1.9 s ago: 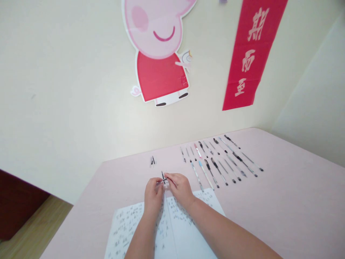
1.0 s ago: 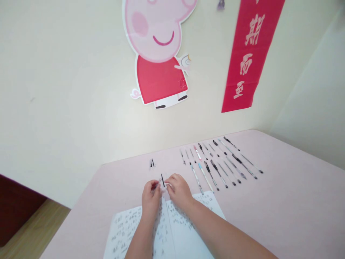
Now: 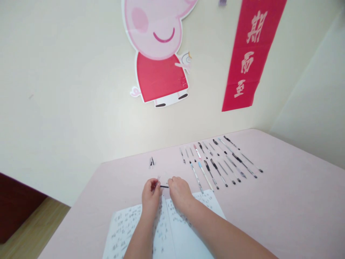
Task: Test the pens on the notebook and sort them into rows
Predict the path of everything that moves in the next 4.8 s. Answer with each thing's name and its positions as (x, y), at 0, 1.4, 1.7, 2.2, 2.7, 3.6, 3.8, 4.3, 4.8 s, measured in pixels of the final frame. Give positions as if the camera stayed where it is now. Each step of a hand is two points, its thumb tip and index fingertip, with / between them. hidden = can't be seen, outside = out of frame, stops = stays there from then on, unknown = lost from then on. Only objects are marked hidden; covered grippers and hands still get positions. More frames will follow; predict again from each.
black ink refill: (166, 187) (176, 171) (176, 171) (169, 176) (167, 179) (161, 177) stops
right hand: (174, 188)/(170, 187) (170, 176)/(172, 175) (170, 176)/(171, 176) (168, 178)/(164, 179) (167, 181)/(162, 183) (170, 186)/(165, 187) (170, 186)/(166, 187) (172, 178)/(170, 178) (173, 172)/(173, 170)

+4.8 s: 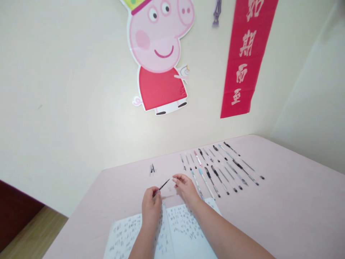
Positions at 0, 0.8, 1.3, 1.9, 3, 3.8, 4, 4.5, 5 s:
clear pen barrel: hidden hidden (171, 189) (171, 189) (171, 187) (180, 176) (177, 175) stops
right hand: (173, 179)/(173, 177) (175, 178)/(177, 176) (174, 179)/(176, 177) (171, 182)/(174, 179) (169, 194)/(166, 190) (177, 176)/(179, 173) (176, 176)/(176, 173) (179, 175)/(180, 173) (179, 175)/(179, 173)

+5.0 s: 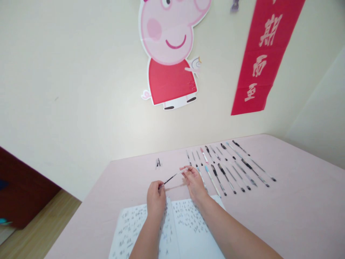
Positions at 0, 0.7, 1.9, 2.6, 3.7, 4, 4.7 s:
clear pen barrel: (183, 171) (179, 175) (173, 180) stops
right hand: (185, 170)/(186, 168) (179, 174)/(180, 172) (175, 179)/(175, 178) (176, 180)/(179, 185) (178, 177)/(179, 183) (178, 176)/(180, 185) (178, 179)/(179, 182)

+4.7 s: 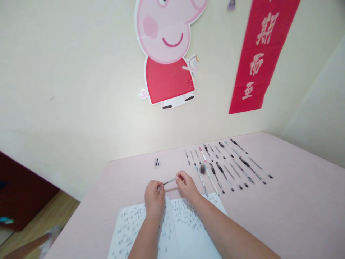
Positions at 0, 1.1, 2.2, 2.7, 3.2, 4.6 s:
pen tip section: (160, 186) (161, 187) (161, 188) (161, 188) (162, 189) (169, 187)
left hand: (162, 187)/(163, 187) (162, 187)/(164, 187) (165, 186)/(165, 188) (165, 186)/(165, 188) (167, 187)/(167, 188) (171, 187)/(172, 188)
right hand: (176, 178)/(177, 181) (177, 176)/(177, 182) (175, 175)/(174, 177) (175, 175)/(172, 177) (176, 174)/(172, 173) (177, 182)/(172, 168)

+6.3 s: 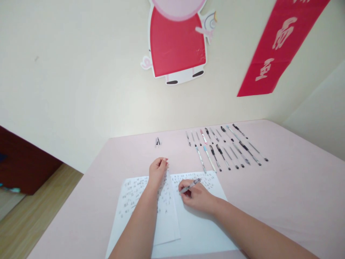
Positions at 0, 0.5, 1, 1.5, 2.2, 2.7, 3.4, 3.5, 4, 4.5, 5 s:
black ink refill: (189, 187) (188, 188) (188, 186) (192, 182) (192, 184) (195, 180) (196, 181) (197, 182) (188, 169) (181, 154) (183, 141)
clear pen barrel: (191, 186) (190, 185) (189, 184) (195, 181) (195, 183) (199, 180) (197, 183) (197, 183) (189, 170) (181, 155) (183, 142)
pen tip section: (181, 192) (181, 193) (182, 193) (183, 186) (185, 189) (186, 178) (191, 174) (191, 174) (183, 159) (177, 146) (182, 135)
left hand: (166, 159)/(168, 161) (166, 159)/(168, 160) (167, 159)/(169, 161) (167, 160)/(168, 161) (167, 160)/(169, 161) (169, 160)/(171, 161) (202, 189)/(201, 182) (204, 194)/(200, 182) (194, 183)/(194, 174) (186, 164)/(186, 158) (183, 152)/(187, 148)
right hand: (187, 195)/(180, 195) (186, 196)/(180, 197) (188, 197)/(182, 199) (187, 190)/(182, 189) (189, 193)/(185, 193) (188, 181)/(183, 179) (190, 180)/(185, 164) (191, 178)/(185, 164) (191, 172)/(187, 159) (190, 176)/(187, 160) (190, 176)/(186, 161)

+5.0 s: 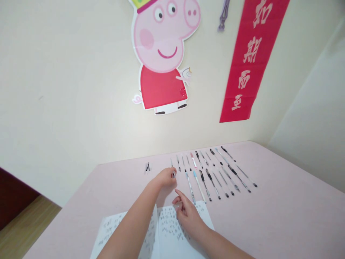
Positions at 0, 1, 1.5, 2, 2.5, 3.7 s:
bunch of black and clear pen parts: (147, 168) (147, 168) (147, 168) (149, 166) (154, 170) (153, 173)
left hand: (173, 180)/(177, 174) (174, 174)/(177, 169) (162, 167)/(163, 162) (157, 170)/(154, 166) (160, 179)/(159, 171) (150, 187)/(151, 186)

